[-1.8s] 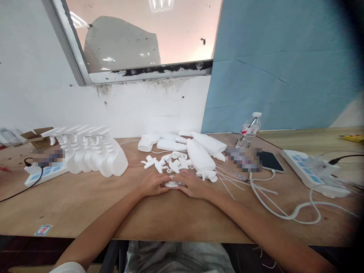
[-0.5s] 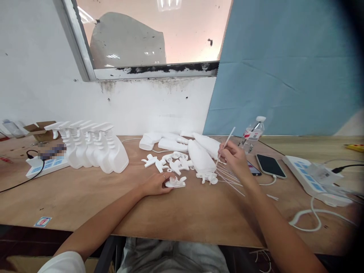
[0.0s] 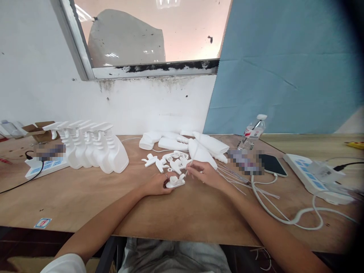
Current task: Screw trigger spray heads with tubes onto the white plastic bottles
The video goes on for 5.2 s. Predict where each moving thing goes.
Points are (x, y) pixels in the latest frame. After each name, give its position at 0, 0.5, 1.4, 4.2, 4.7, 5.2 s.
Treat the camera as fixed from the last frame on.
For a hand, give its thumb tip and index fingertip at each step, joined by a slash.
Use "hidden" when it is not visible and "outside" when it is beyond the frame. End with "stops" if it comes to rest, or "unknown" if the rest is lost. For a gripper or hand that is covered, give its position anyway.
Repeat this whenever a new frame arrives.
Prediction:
white trigger spray head: (176, 182) (174, 182) (173, 182) (120, 110) (154, 113) (173, 136)
thin white dip tube: (192, 162) (192, 155) (175, 152) (151, 125) (154, 137) hidden
white plastic bottle: (201, 154) (201, 154) (201, 154) (207, 150) (170, 174) (172, 173)
left hand: (171, 189)/(177, 181) (171, 190)/(178, 179) (172, 190)/(174, 183) (126, 113)/(124, 106) (156, 119)/(163, 115) (175, 141)/(181, 123)
right hand: (187, 168)/(187, 173) (179, 173)/(178, 177) (174, 171)/(176, 176) (224, 146)/(206, 143) (178, 198)/(173, 160) (171, 187)/(177, 166)

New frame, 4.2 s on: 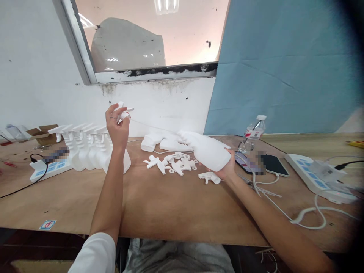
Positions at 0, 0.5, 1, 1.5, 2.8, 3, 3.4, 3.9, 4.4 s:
white trigger spray head: (123, 113) (156, 116) (174, 137) (172, 140) (176, 142) stops
thin white dip tube: (152, 127) (156, 138) hidden hidden hidden hidden hidden hidden hidden
white plastic bottle: (208, 151) (172, 175) (173, 174) (172, 175) (169, 178) stops
left hand: (128, 116)/(126, 109) (158, 121)/(164, 117) (177, 142)/(182, 125) (172, 147)/(176, 136) (177, 145)/(176, 144) stops
right hand: (224, 146)/(206, 144) (181, 199)/(175, 161) (173, 187)/(178, 167) (172, 190)/(177, 170) (178, 152)/(168, 156) (169, 155)/(167, 157) stops

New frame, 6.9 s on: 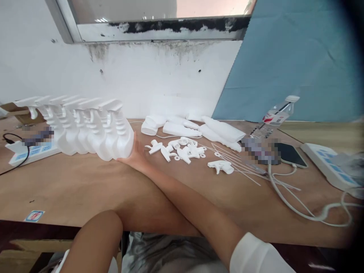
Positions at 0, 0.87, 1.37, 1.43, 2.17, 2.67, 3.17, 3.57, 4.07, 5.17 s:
white trigger spray head: (155, 147) (155, 147) (155, 147) (155, 147) (156, 143) (182, 168) (180, 167) (179, 167) (180, 168) (176, 170)
small white ring gasket: (177, 159) (177, 159) (177, 159) (177, 159) (181, 165) (187, 154) (183, 160) hidden hidden hidden
right hand: (116, 160)/(135, 131) (129, 173)/(143, 143) unknown

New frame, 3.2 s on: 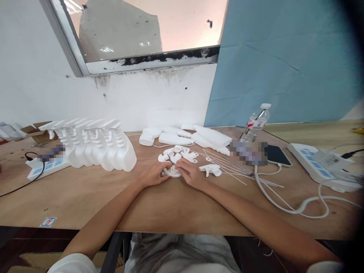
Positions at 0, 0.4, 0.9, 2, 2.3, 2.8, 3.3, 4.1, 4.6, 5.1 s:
thin white dip tube: hidden hidden hidden hidden hidden (220, 164) (220, 165) (219, 149) (194, 150) (190, 145)
right hand: (179, 168)/(174, 170) (176, 172)/(173, 170) (173, 175)/(174, 172) (173, 175)/(169, 172) (177, 170)/(171, 166) (209, 153)/(209, 156) (209, 153)/(206, 151) (215, 138)/(211, 132) (184, 156)/(182, 160) (181, 161)/(181, 168)

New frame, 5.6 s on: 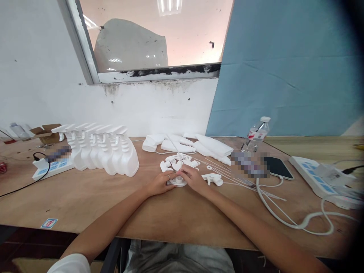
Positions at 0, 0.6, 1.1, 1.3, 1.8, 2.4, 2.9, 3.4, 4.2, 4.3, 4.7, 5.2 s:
white trigger spray head: (177, 181) (177, 181) (182, 174) (191, 164) (225, 144) (268, 137) (257, 138) (237, 139) (210, 153) (210, 152) (211, 145) (191, 138)
thin white dip tube: (175, 149) (177, 157) (188, 153) (192, 151) (205, 146) (236, 151) (227, 154) (212, 156) hidden hidden hidden hidden
white plastic bottle: (156, 138) (156, 138) (156, 138) (159, 138) (160, 133) (162, 162) (165, 166) (167, 167) (174, 170) (174, 170) (180, 169) (181, 174)
left hand: (176, 186)/(180, 174) (177, 187)/(178, 178) (181, 169)/(181, 164) (173, 144)/(173, 142) (160, 138)/(158, 133) (150, 164)/(152, 158) (152, 167)/(154, 160) (154, 169)/(156, 162) (161, 171)/(163, 165) (161, 171)/(163, 165) (166, 173)/(167, 166) (173, 185)/(175, 171)
right hand: (178, 171)/(182, 177) (177, 174)/(180, 180) (191, 174)/(178, 167) (196, 166)/(187, 159) (222, 147)/(221, 140) (276, 138)/(263, 136) (263, 140)/(253, 138) (241, 140)/(231, 142) (205, 155)/(202, 152) (203, 156)/(202, 153) (205, 150)/(203, 147) (191, 146)/(185, 147)

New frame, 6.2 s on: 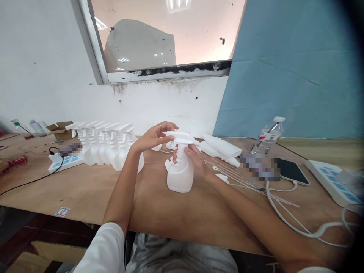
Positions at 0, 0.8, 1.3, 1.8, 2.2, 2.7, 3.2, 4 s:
left hand: (175, 138)/(177, 133) (181, 140)/(179, 140) (182, 140)/(179, 140) (181, 140)/(178, 140) (181, 141)/(178, 141) (181, 141)/(179, 140) (181, 140)/(179, 141) (181, 140)/(182, 140)
right hand: (184, 148)/(179, 147) (182, 152)/(181, 143) (180, 152)/(183, 143) (181, 150)/(183, 143) (180, 150)/(180, 143) (182, 149)/(179, 144) (176, 149)/(178, 145) (175, 156)/(176, 153)

